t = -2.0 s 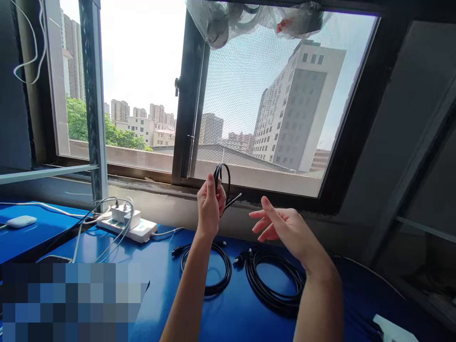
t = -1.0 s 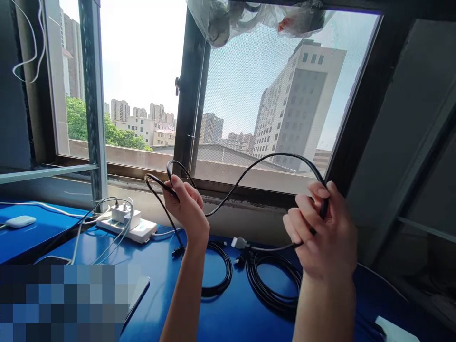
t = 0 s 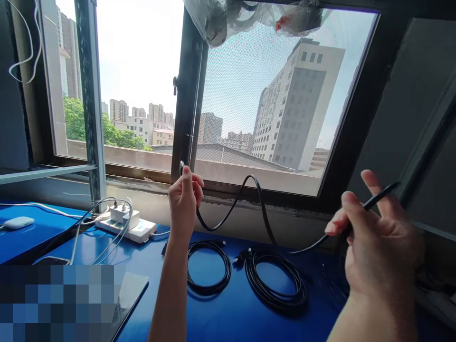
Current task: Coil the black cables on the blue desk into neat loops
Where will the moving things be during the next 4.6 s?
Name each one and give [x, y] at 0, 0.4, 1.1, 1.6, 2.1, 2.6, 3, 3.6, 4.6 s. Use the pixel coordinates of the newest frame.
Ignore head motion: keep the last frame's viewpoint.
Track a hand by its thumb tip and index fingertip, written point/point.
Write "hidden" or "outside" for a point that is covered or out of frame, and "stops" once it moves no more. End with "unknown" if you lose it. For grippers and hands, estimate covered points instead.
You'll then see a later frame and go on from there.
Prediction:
black HDMI cable: [260, 201] [249, 206] [248, 211] [243, 208] [244, 223] [256, 220] [262, 212] [265, 198] [247, 222]
left hand: [189, 158]/[200, 189] [218, 172]/[224, 189] [248, 185]/[256, 193] [244, 179]/[253, 186] [246, 185]/[243, 223] [240, 183]/[246, 222] [240, 190]/[227, 174] [249, 194]/[259, 208] [213, 196]/[221, 179]
right hand: [337, 187]/[351, 171] [299, 196]/[293, 197] [246, 190]/[250, 177] [252, 187]/[258, 176] [233, 208]/[239, 183] [250, 201]/[253, 183] [263, 186]/[282, 174] [269, 184]/[279, 164] [243, 201]/[242, 184]

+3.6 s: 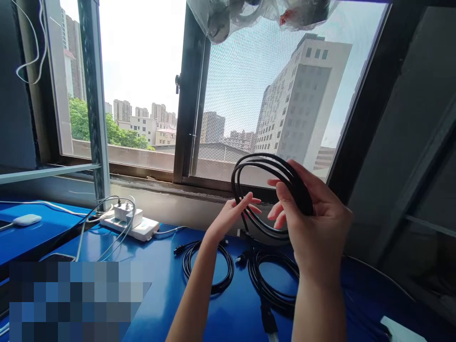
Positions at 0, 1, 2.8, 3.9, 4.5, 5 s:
black HDMI cable: [269, 197] [251, 221] [276, 203] [275, 201] [260, 192] [251, 202]
left hand: [253, 192]/[262, 207] [215, 194]/[224, 178] [267, 204]/[256, 235] [258, 200]/[267, 230] [235, 177]/[236, 194] [234, 180]/[228, 200]
right hand: [274, 182]/[284, 161] [246, 200]/[246, 182] [282, 182]/[275, 171] [286, 181]/[289, 175] [288, 178]/[286, 165] [264, 181]/[264, 172]

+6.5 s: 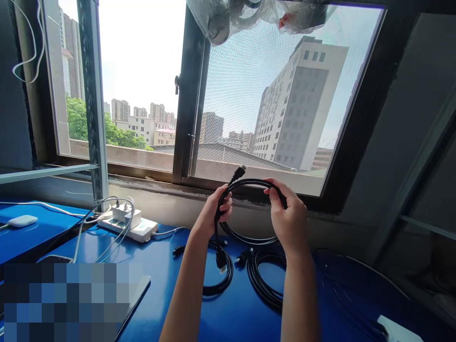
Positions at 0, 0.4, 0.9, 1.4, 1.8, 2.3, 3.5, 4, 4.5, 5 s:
black HDMI cable: [251, 209] [252, 210] [249, 213] [248, 211] [248, 212] [249, 213] [248, 223] [247, 225] [246, 218] [214, 231]
left hand: [232, 180]/[228, 200] [233, 176]/[239, 184] [240, 182]/[241, 194] [233, 180]/[238, 196] [233, 181]/[240, 193] [234, 179]/[240, 194] [236, 185]/[237, 205] [237, 189]/[240, 208] [228, 208]/[226, 218] [199, 216]/[199, 220]
right hand: [271, 187]/[260, 181] [271, 186]/[262, 179] [269, 187]/[258, 180] [264, 188]/[252, 179] [265, 188]/[254, 181] [263, 186]/[255, 180] [256, 185]/[250, 204] [243, 194]/[243, 193] [256, 185]/[258, 187] [229, 214]/[227, 209]

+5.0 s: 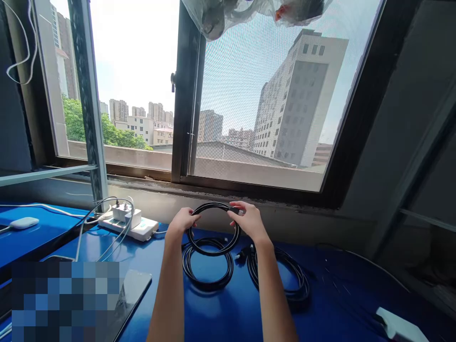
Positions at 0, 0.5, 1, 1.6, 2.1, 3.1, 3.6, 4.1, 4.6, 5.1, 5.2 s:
black HDMI cable: [213, 229] [208, 251] [210, 258] [209, 262] stops
black HDMI cable: [279, 274] [279, 274] [279, 274] [279, 274] [279, 274] [276, 273] [288, 261] [296, 231] [289, 217] [259, 235] [256, 235]
left hand: [199, 214]/[198, 218] [197, 240]/[196, 240] [194, 246]/[195, 246] [197, 231]/[195, 231] unknown
right hand: [228, 212]/[226, 206] [220, 238]/[221, 234] [221, 246]/[222, 241] [226, 239]/[227, 236] [248, 254]/[249, 239] [252, 263]/[250, 247] [277, 235]/[266, 233] [306, 207]/[302, 201] [292, 185]/[291, 181] [278, 175]/[270, 167] [277, 173]/[263, 169]

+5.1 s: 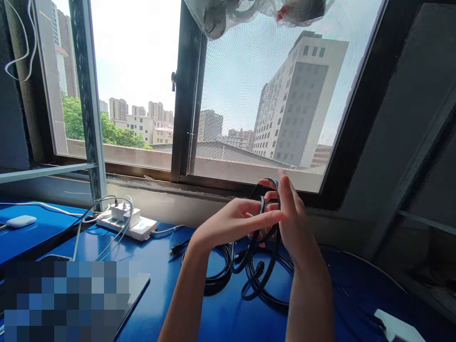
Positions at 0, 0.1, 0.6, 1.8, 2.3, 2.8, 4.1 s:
black HDMI cable: [259, 236] [256, 236] [231, 240] [262, 193] [261, 204] [270, 230] [238, 230]
left hand: [291, 216]/[267, 231] [287, 215]/[267, 227] [260, 212]/[250, 223] [183, 158]/[202, 168] [165, 156]/[183, 170] [202, 171]/[216, 198] [221, 167]/[224, 195]
right hand: [279, 174]/[271, 167] [277, 173]/[263, 169] [253, 180]/[243, 177] [352, 194]/[347, 185] [320, 192]/[367, 146] [328, 179]/[328, 168] [243, 183]/[240, 182]

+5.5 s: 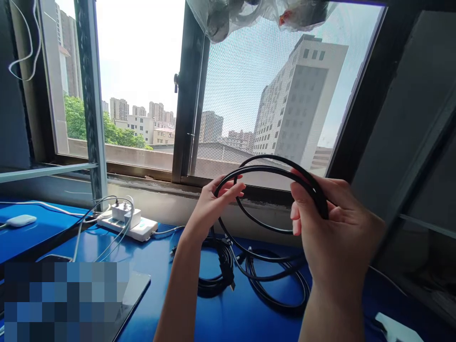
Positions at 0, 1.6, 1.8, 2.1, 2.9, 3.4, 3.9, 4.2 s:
black HDMI cable: [269, 214] [278, 211] [277, 211] [288, 201] [259, 187] [256, 191] stops
right hand: [286, 180]/[288, 174] [280, 180]/[281, 171] [284, 182]/[287, 173] [314, 178]/[321, 169] [266, 179]/[276, 172] [278, 175]/[270, 165] [287, 176]/[274, 166] [270, 179]/[267, 167]

